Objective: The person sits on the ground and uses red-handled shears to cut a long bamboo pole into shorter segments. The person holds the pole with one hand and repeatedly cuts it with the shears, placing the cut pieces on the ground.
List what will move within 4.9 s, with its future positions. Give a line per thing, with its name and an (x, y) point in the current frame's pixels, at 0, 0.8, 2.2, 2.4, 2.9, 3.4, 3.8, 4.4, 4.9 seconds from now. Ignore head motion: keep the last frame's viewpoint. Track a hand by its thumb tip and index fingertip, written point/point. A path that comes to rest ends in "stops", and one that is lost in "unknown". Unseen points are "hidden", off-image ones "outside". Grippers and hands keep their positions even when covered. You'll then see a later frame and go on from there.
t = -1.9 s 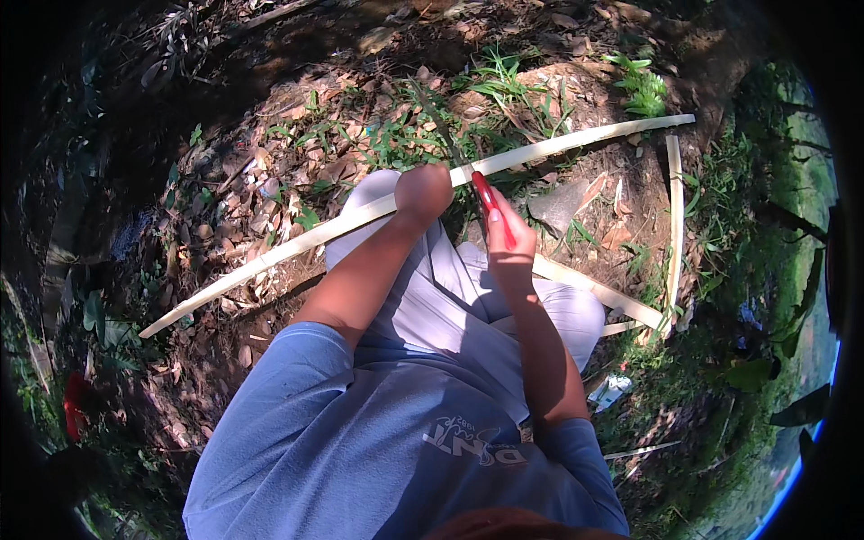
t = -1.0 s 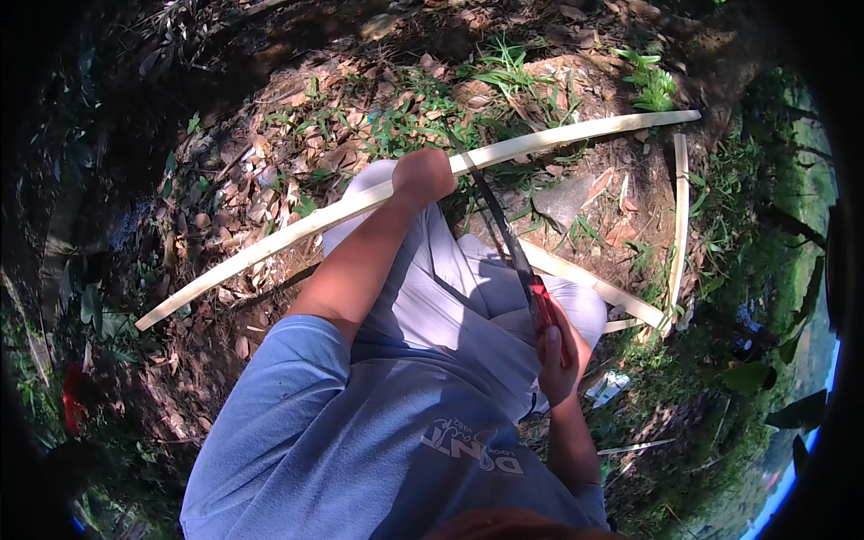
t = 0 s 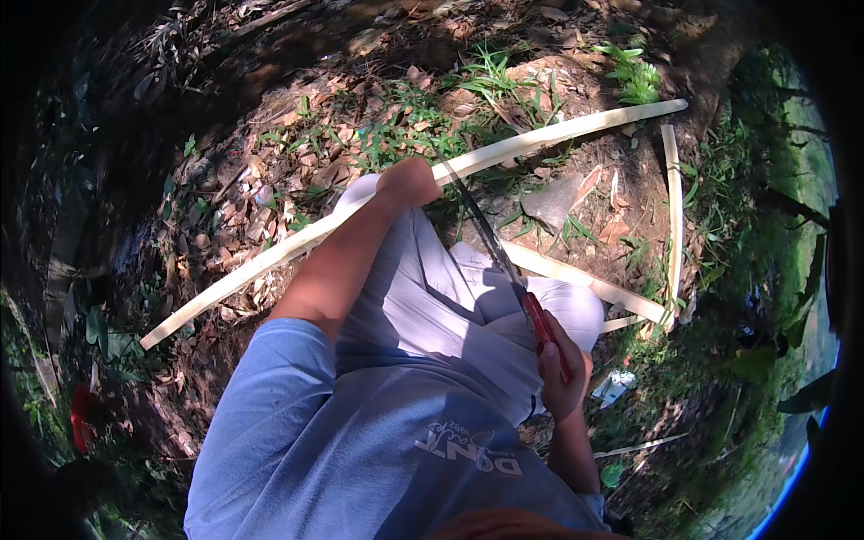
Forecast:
red-handled pruning saw: (522, 290) (442, 155) (439, 143) (450, 156) (504, 266) (477, 214) (442, 147) (503, 287) (434, 128)
right hand: (548, 343)/(549, 315) (458, 187)/(458, 170) (456, 174)/(455, 159) (469, 191)/(467, 173) (522, 322)/(518, 313) (486, 267)/(495, 237) (457, 179)/(459, 159) (523, 334)/(524, 305) (447, 152)/(450, 135)

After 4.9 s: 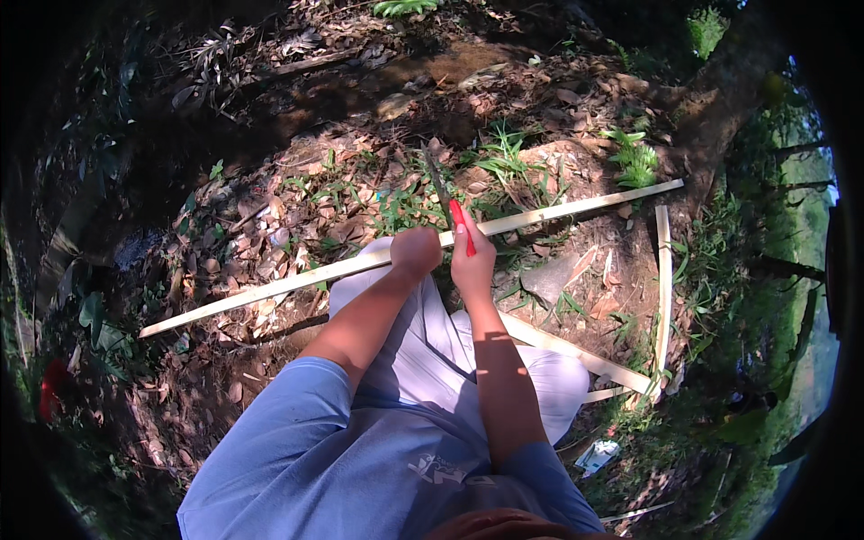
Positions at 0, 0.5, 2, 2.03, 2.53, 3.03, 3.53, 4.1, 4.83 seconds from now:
red-handled pruning saw: (451, 204) (494, 355) (501, 369) (502, 366) (472, 258) (458, 233) (488, 328) (457, 221) (471, 265)
right hand: (460, 227)/(464, 212) (510, 401)/(515, 376) (515, 416)/(521, 388) (515, 413)/(521, 385) (482, 297)/(487, 276) (466, 271)/(471, 250) (500, 371)/(503, 344) (466, 253)/(467, 236) (475, 307)/(479, 286)

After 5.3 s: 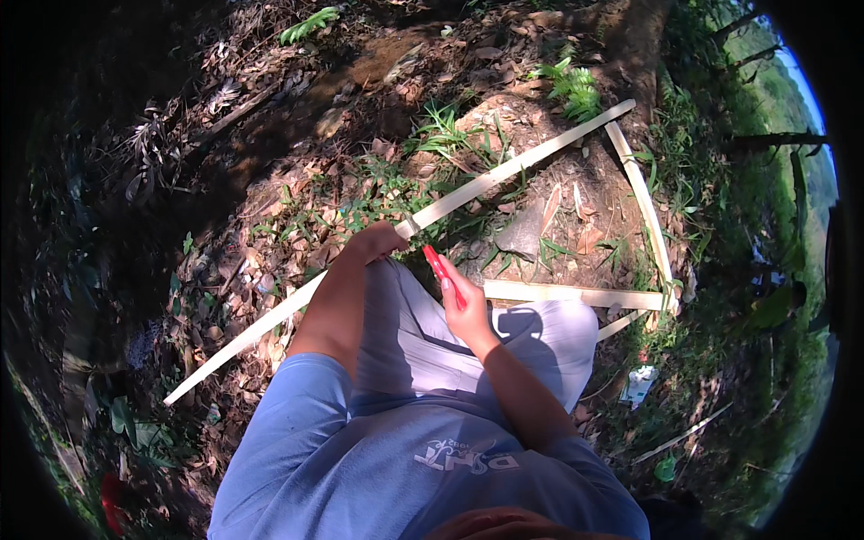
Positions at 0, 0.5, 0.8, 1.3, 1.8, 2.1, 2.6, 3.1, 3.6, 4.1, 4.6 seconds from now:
long pale bamboo strip: (365, 248) (360, 258) (358, 260) (355, 258) (367, 271) (368, 279) (365, 274) stops
red-handled pruning saw: (425, 246) (447, 274) (407, 205) (471, 306) (503, 331) (478, 288) (428, 227) (492, 310) (413, 208) (509, 331) (412, 207)
left hand: (404, 247)/(391, 252) (405, 245)/(396, 248) (398, 242)/(393, 240) (404, 249)/(392, 253) (417, 254)/(403, 251) stops
right hand: (445, 283)/(443, 259) (472, 315)/(472, 291) (417, 224)/(419, 209) (492, 347)/(491, 322) (531, 375)/(529, 345) (503, 326)/(500, 300) (453, 258)/(449, 239) (519, 356)/(515, 326) (436, 234)/(432, 217) (538, 374)/(535, 343) (430, 231)/(430, 211)

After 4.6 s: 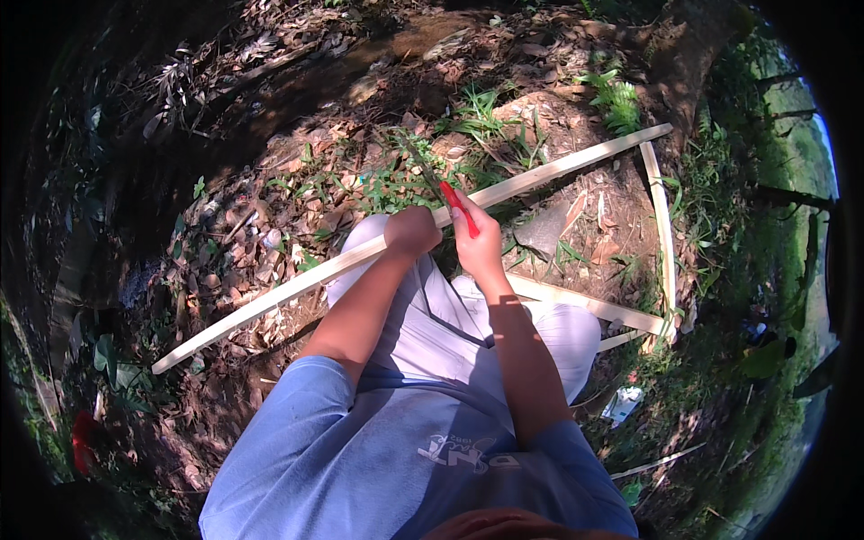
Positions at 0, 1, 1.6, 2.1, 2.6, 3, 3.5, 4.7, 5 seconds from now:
long pale bamboo strip: (382, 243) (382, 243) (377, 239) (384, 232) (394, 220) (386, 225) (387, 227) (400, 249) (398, 250)
red-handled pruning saw: (441, 185) (445, 190) (515, 329) (444, 183) (444, 192) (443, 199) (438, 207) (479, 218) (478, 228)
left hand: (430, 233)/(423, 230) (430, 231)/(424, 226) (432, 235)/(414, 240) (430, 227)/(416, 224) (422, 219)/(405, 211) (412, 220)/(403, 216) (414, 232)/(405, 226) (447, 245)/(443, 240) (445, 241)/(442, 238)
right hand: (456, 212)/(458, 192) (462, 220)/(463, 200) (537, 372)/(535, 346) (460, 208)/(459, 193) (449, 219)/(448, 199) (443, 230)/(444, 205) (434, 238)/(439, 210) (495, 256)/(494, 235) (496, 273)/(496, 251)

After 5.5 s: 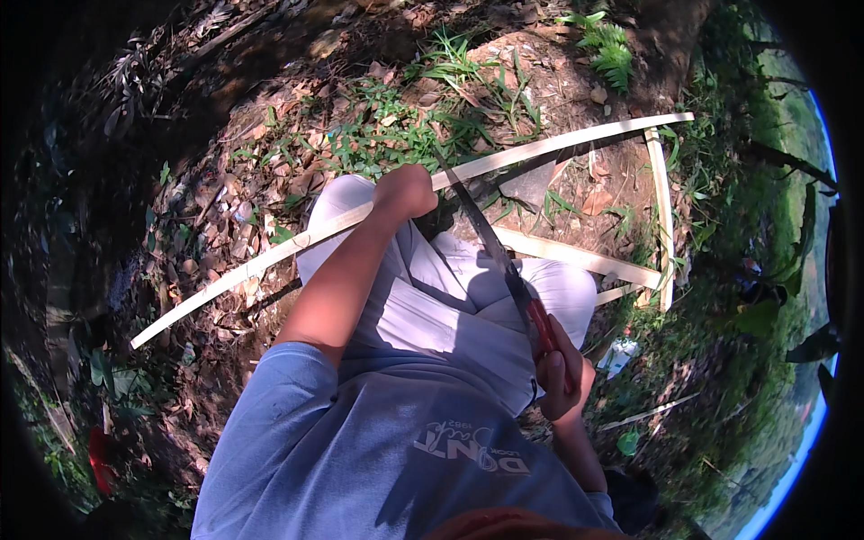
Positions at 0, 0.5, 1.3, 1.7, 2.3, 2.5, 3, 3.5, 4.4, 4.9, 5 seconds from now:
red-handled pruning saw: (527, 297) (436, 142) (449, 157) (505, 286) (508, 281) (469, 188) (488, 242) (505, 265) (448, 167) (518, 294) (534, 280)
left hand: (423, 199)/(421, 195) (421, 195)/(416, 190) (424, 195)/(418, 189) (431, 198)/(417, 192) (427, 195)/(422, 190) (425, 196)/(422, 193) (425, 192)/(422, 189) (425, 195)/(420, 190) (416, 184)/(413, 181) stops
right hand: (548, 348)/(549, 315) (461, 178)/(458, 156) (472, 197)/(470, 173) (527, 330)/(527, 300) (539, 328)/(536, 300) (491, 233)/(488, 209) (507, 292)/(506, 265) (529, 315)/(526, 288) (471, 211)/(470, 191) (542, 350)/(544, 316) (552, 339)/(553, 305)

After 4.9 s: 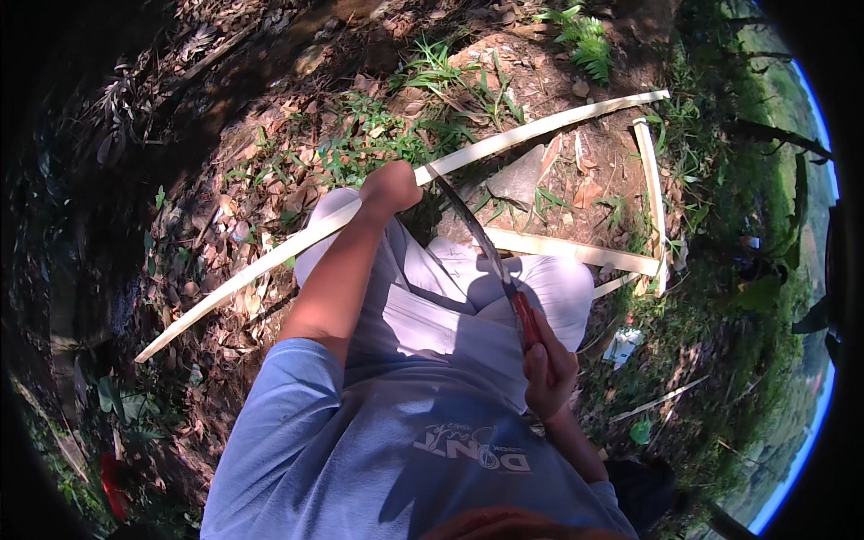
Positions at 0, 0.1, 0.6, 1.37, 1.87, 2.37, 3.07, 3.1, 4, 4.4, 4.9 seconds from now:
red-handled pruning saw: (513, 290) (527, 276) (496, 280) (469, 232) (439, 181) (470, 243) (427, 163) (436, 174) (436, 174) (501, 284) (433, 172)
right hand: (541, 343)/(541, 310) (551, 331)/(549, 298) (524, 326)/(519, 294) (492, 277)/(488, 253) (458, 222)/(458, 199) (491, 287)/(491, 258) (451, 200)/(448, 180) (460, 216)/(457, 195) (457, 212)/(457, 189) (524, 330)/(521, 298) (459, 211)/(457, 188)

